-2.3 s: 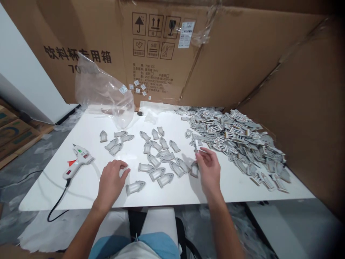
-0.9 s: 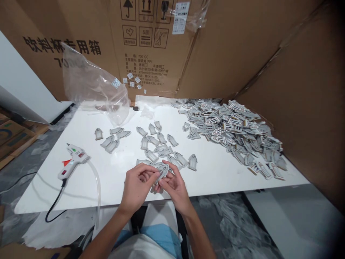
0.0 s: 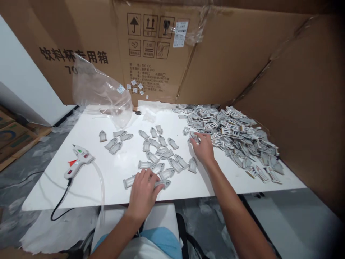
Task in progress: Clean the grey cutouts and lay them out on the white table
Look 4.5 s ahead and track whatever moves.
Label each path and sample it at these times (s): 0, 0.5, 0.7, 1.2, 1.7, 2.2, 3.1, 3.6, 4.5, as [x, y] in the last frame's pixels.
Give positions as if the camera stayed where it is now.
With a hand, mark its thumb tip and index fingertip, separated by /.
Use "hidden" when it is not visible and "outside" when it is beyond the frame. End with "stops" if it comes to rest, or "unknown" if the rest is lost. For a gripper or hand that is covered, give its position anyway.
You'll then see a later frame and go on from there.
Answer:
grey arched cutout: [162, 185] [161, 177] stops
grey arched cutout: [195, 137] [195, 137] [199, 140] [150, 181] [147, 170] [151, 173] [154, 171] [157, 177] [159, 189]
left hand: [161, 184]/[159, 183] [155, 173]/[153, 175] [131, 164]/[127, 158] [122, 162]/[125, 160] [132, 166]/[130, 165] [143, 172]/[141, 172] [148, 182]/[152, 179] [151, 189]/[155, 184] [150, 196]/[158, 191]
right hand: [192, 139]/[193, 134] [191, 137]/[194, 137] [198, 138]/[201, 138] [153, 189]/[154, 187] [150, 178]/[151, 177] [151, 180]/[153, 177] [155, 181]/[158, 177] [160, 182]/[164, 177] [173, 181]/[172, 183]

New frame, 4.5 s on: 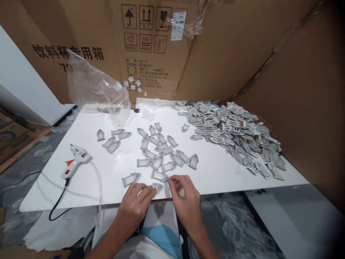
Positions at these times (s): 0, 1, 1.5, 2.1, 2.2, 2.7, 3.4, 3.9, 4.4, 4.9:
grey arched cutout: [156, 188] [151, 169] stops
grey arched cutout: hidden [193, 149] [159, 175] [156, 172] [157, 171] [157, 171] [154, 187] [155, 183] [155, 180] [155, 180]
grey arched cutout: hidden hidden hidden hidden hidden hidden hidden hidden [188, 126] [173, 141]
left hand: [149, 195]/[157, 189] [125, 164]/[126, 163] [120, 165]/[122, 165] [156, 188]/[162, 181] [154, 186]/[161, 181] [155, 184]/[162, 177] [149, 201]/[160, 192] [147, 192]/[158, 186] [132, 172]/[133, 167] [117, 164]/[120, 163]
right hand: [172, 179]/[171, 181] [190, 152]/[193, 148] [156, 179]/[158, 164] [160, 175]/[157, 162] [160, 175]/[156, 162] [160, 175]/[156, 162] [162, 186]/[156, 183] [170, 165]/[166, 164] [183, 128]/[186, 128] [176, 141]/[180, 138]

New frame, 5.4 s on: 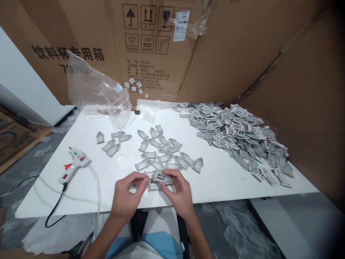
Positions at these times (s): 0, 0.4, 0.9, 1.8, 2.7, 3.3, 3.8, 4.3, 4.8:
grey arched cutout: [162, 178] [165, 181] [164, 181] [166, 182] [192, 199] [172, 180] stops
grey arched cutout: hidden hidden hidden hidden hidden [213, 141] [211, 147] [166, 176] [152, 179]
left hand: [147, 178]/[148, 180] [158, 178]/[155, 177] [157, 184]/[162, 181] [159, 183]/[165, 179] [180, 205]/[183, 194] [142, 181]/[144, 172] [127, 163]/[129, 154] [122, 162]/[125, 164] [145, 191]/[152, 185]
right hand: [162, 182]/[164, 174] [161, 184]/[162, 175] [161, 184]/[161, 175] [160, 184]/[161, 175] [185, 198]/[184, 190] [210, 143]/[208, 137] [218, 145]/[215, 143] [171, 183]/[172, 179] [156, 189]/[159, 186]

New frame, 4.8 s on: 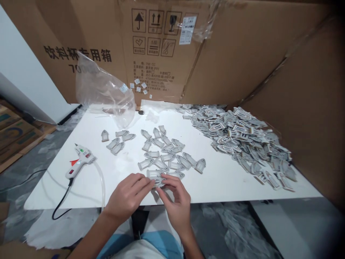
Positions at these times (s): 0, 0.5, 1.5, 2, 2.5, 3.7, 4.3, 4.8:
grey arched cutout: [156, 177] [158, 186] [170, 196] [182, 202] [184, 194] [179, 177] stops
grey arched cutout: hidden hidden hidden hidden hidden [228, 165] [175, 185] [167, 184]
left hand: [149, 188]/[156, 182] [152, 195]/[158, 190] [159, 200]/[167, 197] [176, 204]/[183, 203] [181, 212]/[187, 199] [122, 169]/[124, 166] [124, 165]/[127, 164] [156, 195]/[167, 194]
right hand: [160, 187]/[162, 184] [161, 191]/[162, 182] [169, 199]/[169, 194] [186, 211]/[184, 205] [190, 207]/[185, 200] [228, 164]/[239, 157] [177, 185]/[180, 177] [171, 187]/[170, 178]

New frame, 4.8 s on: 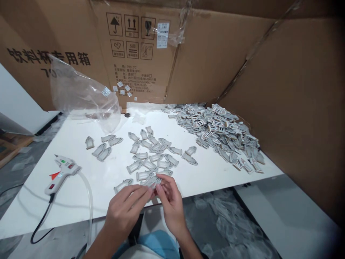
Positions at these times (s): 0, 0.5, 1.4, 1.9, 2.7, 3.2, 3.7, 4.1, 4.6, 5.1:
grey arched cutout: [153, 183] [153, 187] [150, 192] [149, 192] [187, 171] [183, 169] stops
grey arched cutout: hidden hidden hidden hidden hidden hidden [199, 164] [155, 185] [149, 188] [149, 189]
left hand: [143, 195]/[154, 192] [141, 193]/[150, 194] [145, 187]/[152, 185] [149, 187]/[147, 183] [126, 177]/[124, 174] [118, 172]/[120, 169] [114, 168]/[116, 161] [127, 185]/[135, 179] [147, 212]/[155, 200] [147, 207]/[157, 198]
right hand: [158, 185]/[157, 177] [158, 186]/[157, 178] [156, 188]/[153, 180] [156, 189]/[154, 181] [189, 171]/[191, 164] unknown

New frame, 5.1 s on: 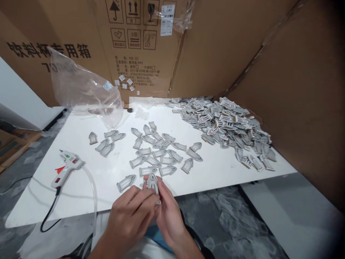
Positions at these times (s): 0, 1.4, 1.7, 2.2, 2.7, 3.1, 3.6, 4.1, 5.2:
grey arched cutout: [153, 186] [196, 168] stops
grey arched cutout: hidden hidden hidden [238, 159] [244, 162] [158, 177] [151, 177] [150, 180] [151, 182]
left hand: [150, 203]/[160, 195] [125, 181]/[126, 171] [123, 179]/[125, 167] [120, 171]/[123, 167] [118, 166]/[119, 165] [127, 171]/[127, 170] [141, 184]/[144, 184] [142, 185]/[150, 183] [145, 185]/[150, 179]
right hand: [158, 179]/[149, 176] [225, 159]/[227, 158] [243, 154]/[256, 153] [232, 158]/[237, 153] [239, 158]/[240, 153] [163, 171]/[162, 166] [154, 182]/[153, 174] [152, 184]/[150, 176] [154, 184]/[152, 177]

